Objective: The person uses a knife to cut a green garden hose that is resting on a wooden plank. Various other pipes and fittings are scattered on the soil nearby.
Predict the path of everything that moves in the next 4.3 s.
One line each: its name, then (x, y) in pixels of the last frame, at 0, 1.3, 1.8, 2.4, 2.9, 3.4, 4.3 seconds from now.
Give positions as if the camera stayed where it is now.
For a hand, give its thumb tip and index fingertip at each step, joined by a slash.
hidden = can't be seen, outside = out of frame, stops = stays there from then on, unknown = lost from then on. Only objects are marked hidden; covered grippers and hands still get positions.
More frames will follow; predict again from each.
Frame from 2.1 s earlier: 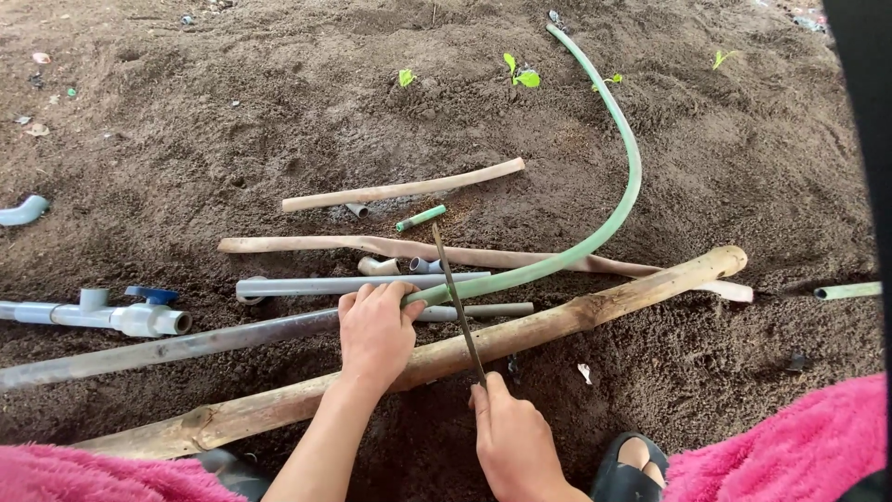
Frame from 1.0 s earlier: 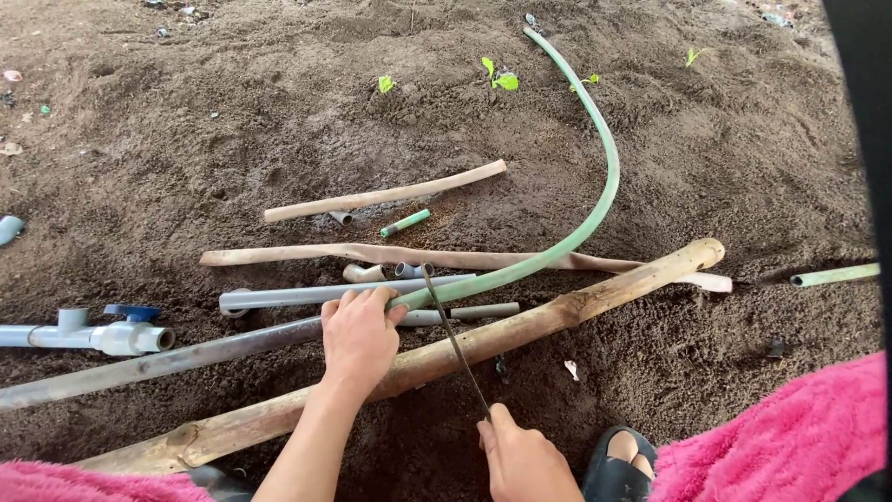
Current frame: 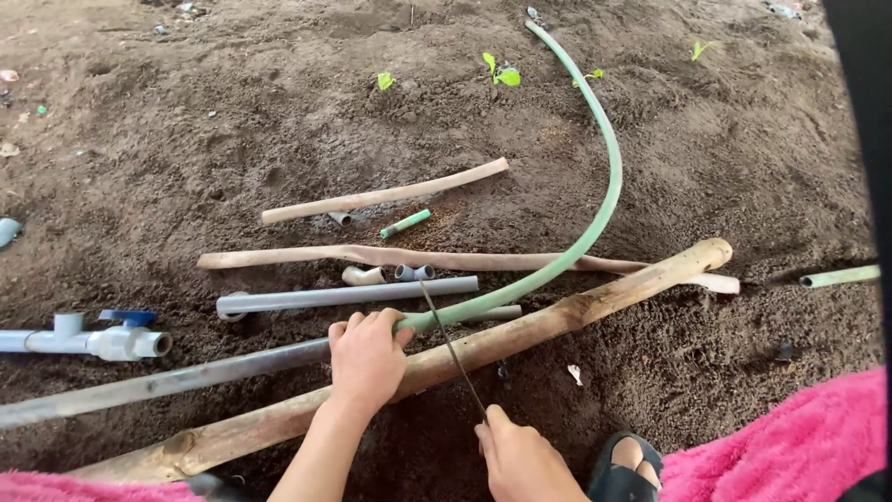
long green garden hose with a translucent grey section: (452, 314) (441, 288) (454, 296) (474, 330) (482, 338) (480, 339) (476, 343)
knife with a long dark blade: (466, 376) (462, 352) (594, 298) (610, 302) (627, 335) (475, 363) (469, 375)
left hand: (405, 332)/(397, 322) (392, 301)/(386, 296) (422, 307)/(402, 310) (444, 346)/(424, 342) (453, 349)/(431, 345) (434, 359)/(430, 344) (439, 364)/(432, 350)
right hand: (484, 434)/(494, 444) (486, 408)/(480, 432) (570, 279)/(565, 301) (595, 278)/(582, 285) (606, 350)/(595, 351) (483, 410)/(489, 415) (481, 425)/(488, 424)

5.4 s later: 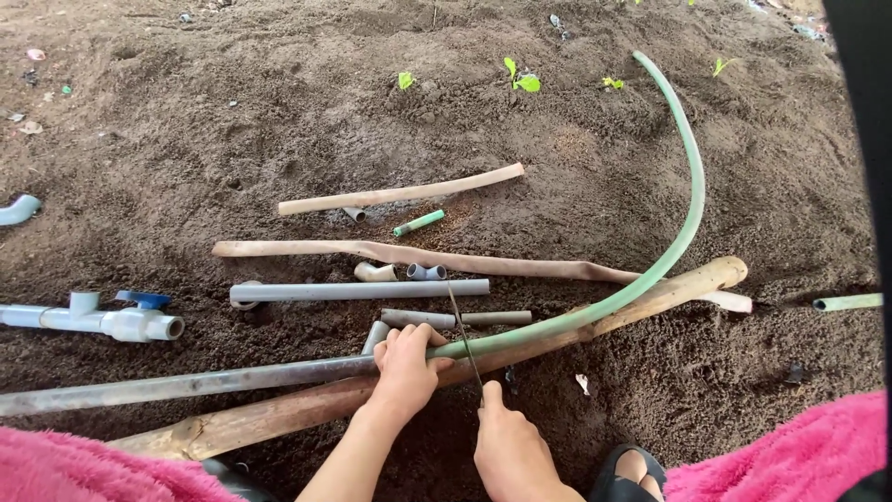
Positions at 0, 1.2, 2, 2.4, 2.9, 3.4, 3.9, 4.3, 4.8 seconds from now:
knife with a long dark blade: (475, 371) (479, 389) (472, 358) (480, 386) (478, 365) (477, 386) (480, 378) (478, 376) (490, 391)
right hand: (485, 415)/(492, 411) (493, 437)/(494, 439) (490, 401)/(484, 399) (492, 433)/(496, 436) (488, 402)/(493, 406) (493, 442)/(488, 431) (485, 415)/(491, 421) (483, 410)/(489, 416) (495, 427)/(501, 436)

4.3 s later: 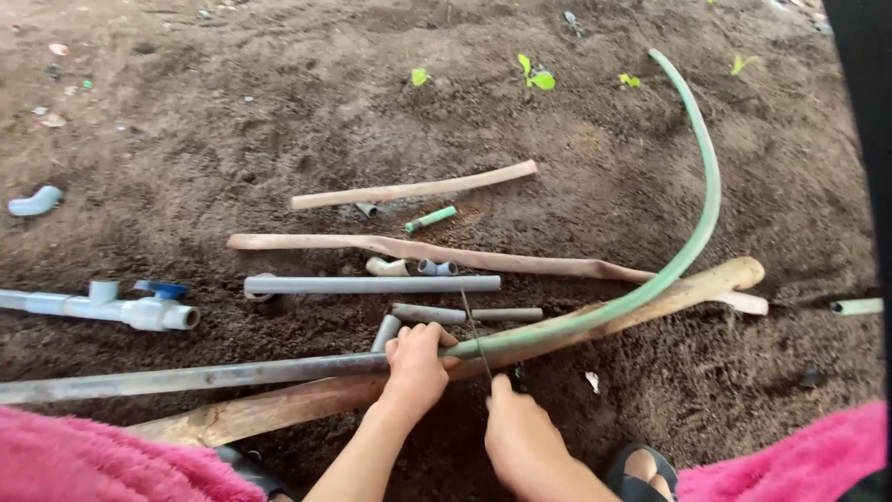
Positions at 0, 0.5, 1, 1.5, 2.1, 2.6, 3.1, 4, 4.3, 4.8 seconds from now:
knife with a long dark blade: (488, 371) (500, 386) (478, 346) (487, 364) (493, 384) (495, 377) (488, 357) (484, 351) (488, 378) (492, 388)
right hand: (493, 405)/(499, 411) (505, 421)/(511, 430) (487, 375)/(490, 379) (492, 392)/(498, 401) (499, 422)/(507, 432) (503, 411)/(511, 420) (495, 388)/(501, 393) (487, 374)/(495, 387) (490, 415)/(498, 427) (499, 424)/(506, 439)

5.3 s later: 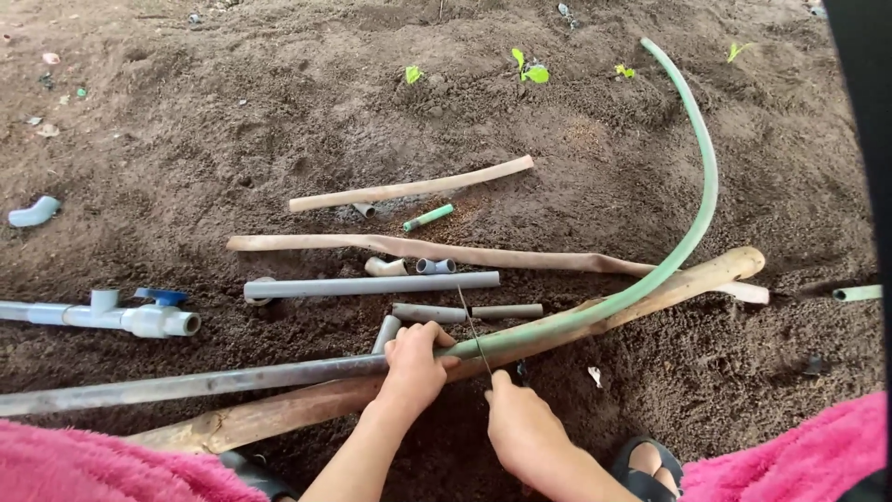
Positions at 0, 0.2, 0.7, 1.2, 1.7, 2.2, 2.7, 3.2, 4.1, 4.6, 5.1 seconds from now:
knife with a long dark blade: (486, 365) (483, 360) (485, 366) (488, 386) (490, 389) (489, 385) (492, 375) (486, 352) (492, 348) (501, 354) (501, 361)
left hand: (451, 362)/(447, 350) (449, 364)/(446, 352) (448, 362)/(445, 349) (446, 356)/(442, 344) (442, 353)/(440, 343) (448, 355)/(444, 344) (446, 350)/(446, 342) (456, 362)/(445, 341) (431, 352)/(420, 334) (442, 355)/(425, 351) (438, 345)/(422, 342)
right hand: (491, 397)/(499, 407) (488, 396)/(495, 403) (490, 395)/(495, 397) (495, 429)/(504, 432) (495, 426)/(504, 440) (491, 426)/(500, 437) (494, 409)/(499, 420) (492, 382)/(496, 396) (499, 379)/(504, 386) (505, 387)/(509, 398) (504, 397)/(508, 410)

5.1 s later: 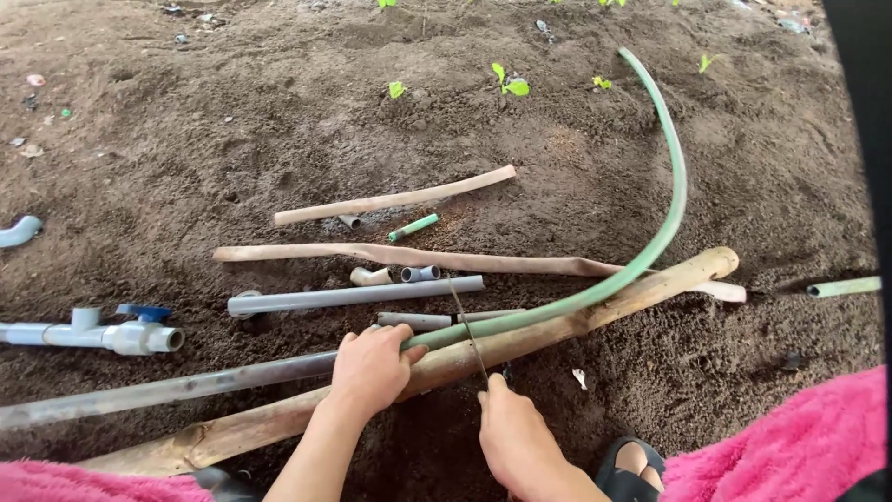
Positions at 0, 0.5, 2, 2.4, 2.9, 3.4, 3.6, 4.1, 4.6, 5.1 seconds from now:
knife with a long dark blade: (481, 363) (479, 358) (486, 384) (486, 385) (486, 387) (487, 391) (476, 355) (476, 353) (483, 389) (479, 365)
left hand: (419, 350)/(404, 348) (435, 351)/(411, 340) (441, 354)/(432, 342) (441, 353)/(431, 343) (441, 355)/(432, 345) (442, 353)/(433, 343) (445, 353)/(435, 343) (448, 353)/(436, 343) (443, 354)/(436, 343) (439, 358)/(433, 346)
right hand: (484, 398)/(489, 411) (480, 386)/(484, 403) (498, 419)/(507, 434) (500, 430)/(510, 436) (513, 448)/(508, 434) (513, 457)/(510, 436) (490, 392)/(494, 391) (484, 384)/(492, 389) (504, 448)/(500, 437) (488, 397)/(498, 410)

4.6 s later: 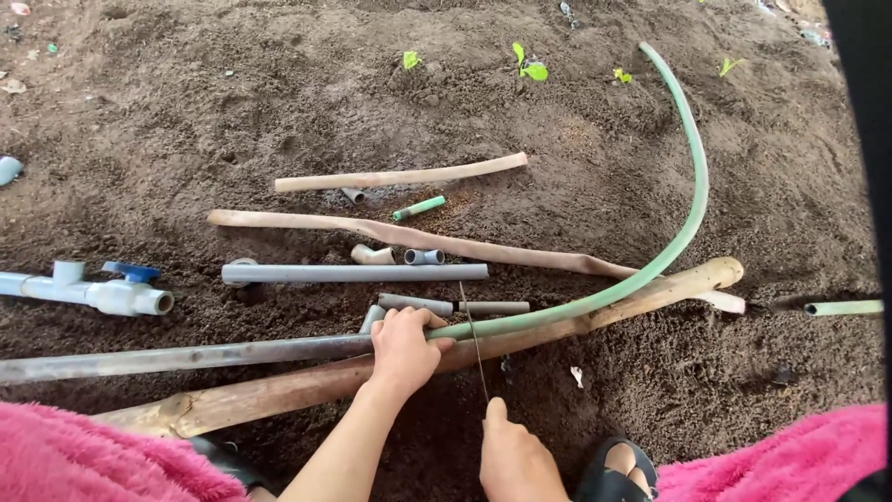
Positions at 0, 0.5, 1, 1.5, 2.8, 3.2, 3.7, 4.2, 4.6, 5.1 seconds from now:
knife with a long dark blade: (485, 383) (487, 360) (488, 360) (493, 357) (485, 361) (487, 370) (485, 364) (481, 372) (476, 353) (483, 375)
right hand: (503, 444)/(499, 433) (494, 394)/(502, 407) (505, 397)/(502, 411) (512, 393)/(527, 427) (509, 408)/(520, 423) (500, 417)/(503, 422) (498, 407)/(500, 410) (484, 409)/(495, 414) (479, 388)/(487, 388) (482, 413)/(499, 398)

